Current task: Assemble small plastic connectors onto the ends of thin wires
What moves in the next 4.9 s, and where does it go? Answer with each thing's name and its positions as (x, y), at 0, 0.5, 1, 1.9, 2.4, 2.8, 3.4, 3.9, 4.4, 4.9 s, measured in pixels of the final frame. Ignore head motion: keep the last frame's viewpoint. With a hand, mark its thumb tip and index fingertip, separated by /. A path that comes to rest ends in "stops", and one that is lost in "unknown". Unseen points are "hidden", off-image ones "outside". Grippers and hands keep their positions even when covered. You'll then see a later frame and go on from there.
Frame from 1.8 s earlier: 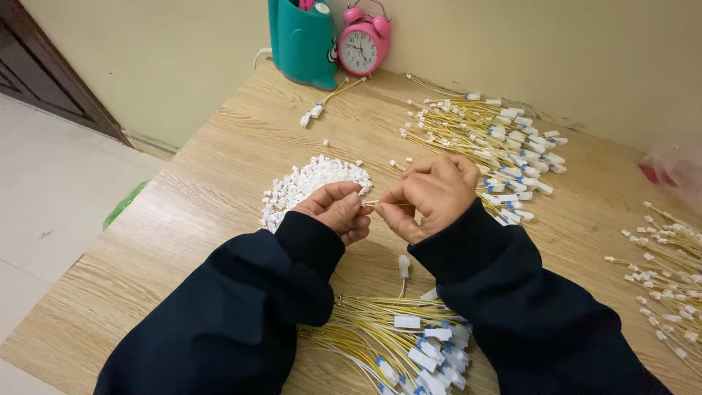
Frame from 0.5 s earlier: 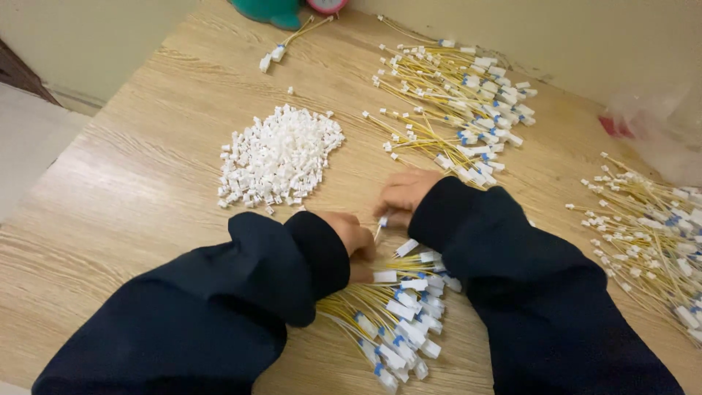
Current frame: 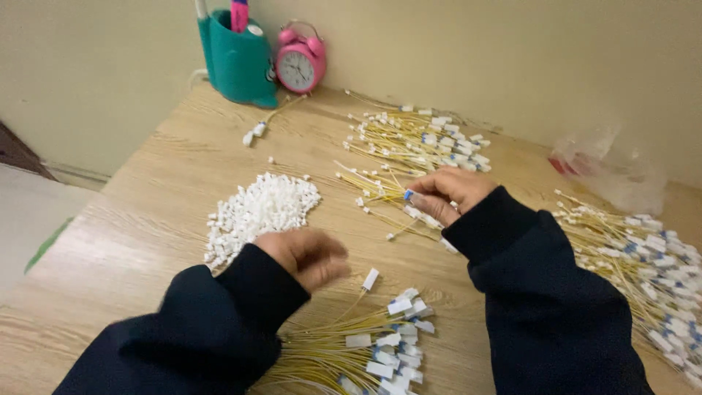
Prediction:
yellow and white wire pair with plug: (375, 182) (325, 213) (335, 210) (342, 218) (344, 213) (343, 214) (339, 221) (340, 226) (344, 222) (345, 222)
left hand: (348, 267)/(347, 253) (353, 222)/(348, 232) (284, 187)/(279, 190) (321, 213)/(318, 213) (314, 218)/(309, 211) (279, 253)/(283, 243) (281, 267)/(284, 262) (295, 239)/(293, 233) (306, 207)/(315, 201) (309, 212)/(319, 209)
right hand: (414, 199)/(408, 192) (359, 238)/(356, 225) (384, 235)/(380, 226) (337, 214)/(339, 215) (333, 203)/(341, 212) (335, 211)/(343, 215) (335, 217)/(340, 220) (334, 221)/(339, 223) stops

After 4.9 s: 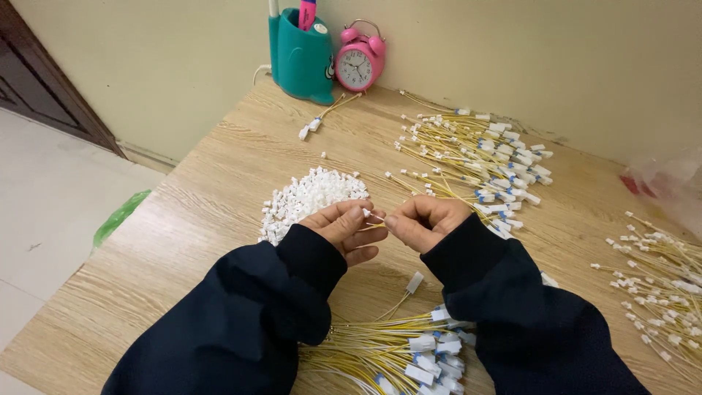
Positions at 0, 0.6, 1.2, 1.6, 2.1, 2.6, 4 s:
left hand: (359, 210)/(369, 208) (358, 210)/(370, 211) (358, 212)/(369, 212) (362, 215)/(372, 217) (356, 207)/(365, 208) (359, 209)/(367, 208) (354, 209)/(356, 201)
right hand: (389, 220)/(393, 228) (388, 220)/(392, 231) (384, 219)/(387, 234) (386, 220)/(390, 234) (377, 218)/(379, 213) (381, 218)/(379, 216) (384, 215)/(389, 218)

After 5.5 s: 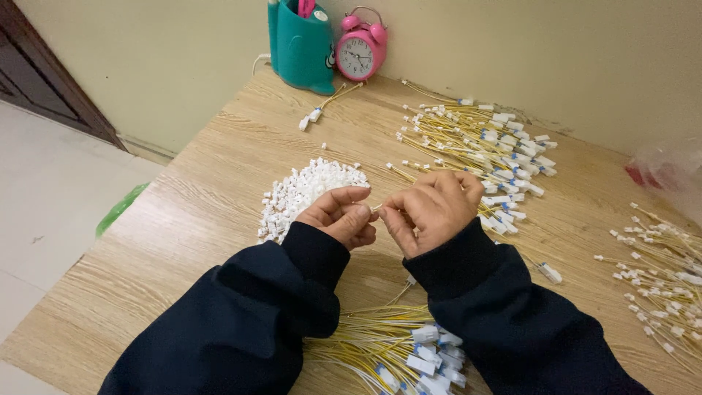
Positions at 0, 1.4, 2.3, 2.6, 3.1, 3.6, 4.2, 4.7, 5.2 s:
yellow and white wire pair with plug: (395, 213) hidden (505, 199) stops
yellow and white wire pair with plug: (389, 302) (419, 191) (373, 208) (379, 210) (387, 218) (398, 218) (386, 250) (392, 242) (418, 213)
left hand: (367, 207)/(367, 193) (378, 338)/(379, 318) (371, 205)/(367, 208) (345, 197)/(343, 204) (367, 210)/(365, 208) (299, 214)/(301, 198) (331, 251)/(327, 246) (331, 233)/(327, 235) (372, 192)/(379, 186)
right hand: (382, 206)/(388, 207) (478, 206)/(469, 200) (432, 224)/(419, 224) (442, 223)/(430, 228) (377, 215)/(379, 223) (393, 210)/(397, 212) (378, 244)/(376, 238) (382, 242)/(381, 229) (412, 206)/(414, 201)

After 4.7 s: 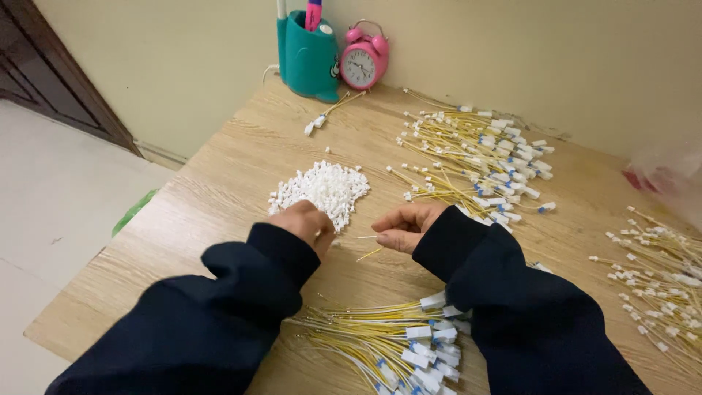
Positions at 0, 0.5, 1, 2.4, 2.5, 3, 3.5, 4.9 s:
yellow and white wire pair with plug: (388, 240) (411, 211) (405, 208) (412, 210) (413, 210) (411, 212) (413, 211) (400, 217)
left hand: (330, 231)/(327, 233) (369, 191)/(376, 186) (368, 195)/(376, 194) (366, 198)/(377, 202) (368, 199)/(377, 204) (368, 201)/(378, 204) (368, 200)/(379, 206) (365, 200)/(371, 205)
right hand: (378, 240)/(378, 227) (406, 205)/(409, 200) (403, 204)/(406, 197) (397, 206)/(394, 205) (398, 204)/(395, 206) (398, 201)/(395, 206) (398, 201)/(395, 205) (380, 217)/(380, 214)

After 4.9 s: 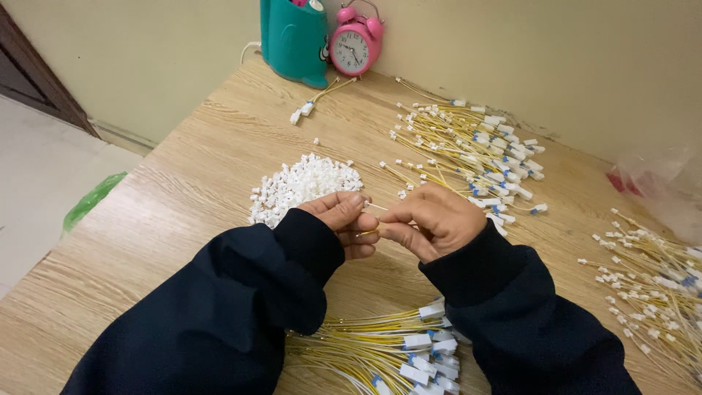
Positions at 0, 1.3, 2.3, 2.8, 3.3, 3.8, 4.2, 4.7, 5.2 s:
yellow and white wire pair with plug: (404, 222) (409, 214) (407, 218) (405, 218) (472, 224) (505, 220) stops
yellow and white wire pair with plug: hidden hidden hidden hidden (377, 310) (384, 300) (425, 238) (382, 187) (383, 189)
small white plastic connector: (365, 203) (372, 207) (373, 207) (373, 212) (451, 203) hidden hidden hidden hidden
left hand: (360, 199)/(366, 205) (364, 202)/(371, 211) (367, 202)/(372, 211) (371, 208)/(374, 217) (345, 250)/(347, 230) (361, 317)/(356, 293) (341, 296)/(336, 241) (411, 200)/(395, 188) (327, 170)/(329, 179)
right hand: (382, 221)/(382, 217) (385, 223)/(387, 225) (388, 207)/(388, 217) (390, 208)/(391, 216) (459, 206)/(462, 200) (421, 297)/(418, 282) (485, 249)/(487, 266) (431, 196)/(419, 217) (441, 197)/(432, 225)

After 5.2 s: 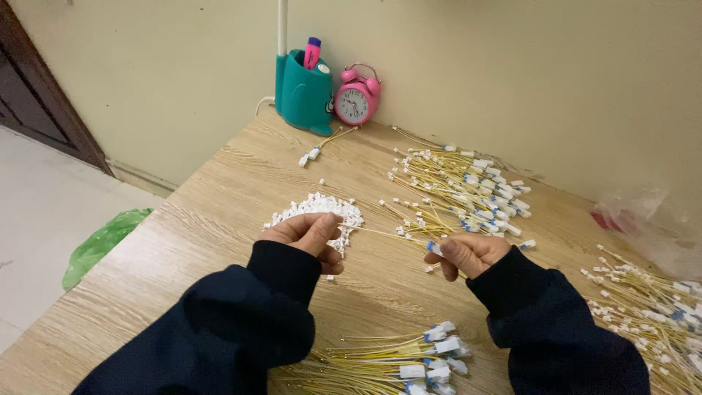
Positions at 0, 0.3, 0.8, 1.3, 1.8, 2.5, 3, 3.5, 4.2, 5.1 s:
yellow and white wire pair with plug: (386, 235) (373, 248) (386, 250) (397, 249) (395, 265) (392, 262) (395, 264) (397, 264) (396, 266) (392, 268)
left hand: (336, 216)/(337, 224) (349, 228)/(351, 234) (365, 248)/(362, 239) (330, 277)/(334, 268) (352, 255)/(353, 246) (353, 257)/(356, 245) (351, 254)/(357, 247) (352, 258)/(357, 252) stops
right hand: (438, 241)/(432, 266) (412, 244)/(405, 225) (375, 243)/(381, 248) (386, 237)/(388, 241) (387, 257)/(389, 255) (387, 256)/(388, 254) (389, 256)/(384, 256) (389, 265)/(383, 268) (385, 266)/(379, 265) (377, 263)/(375, 263)

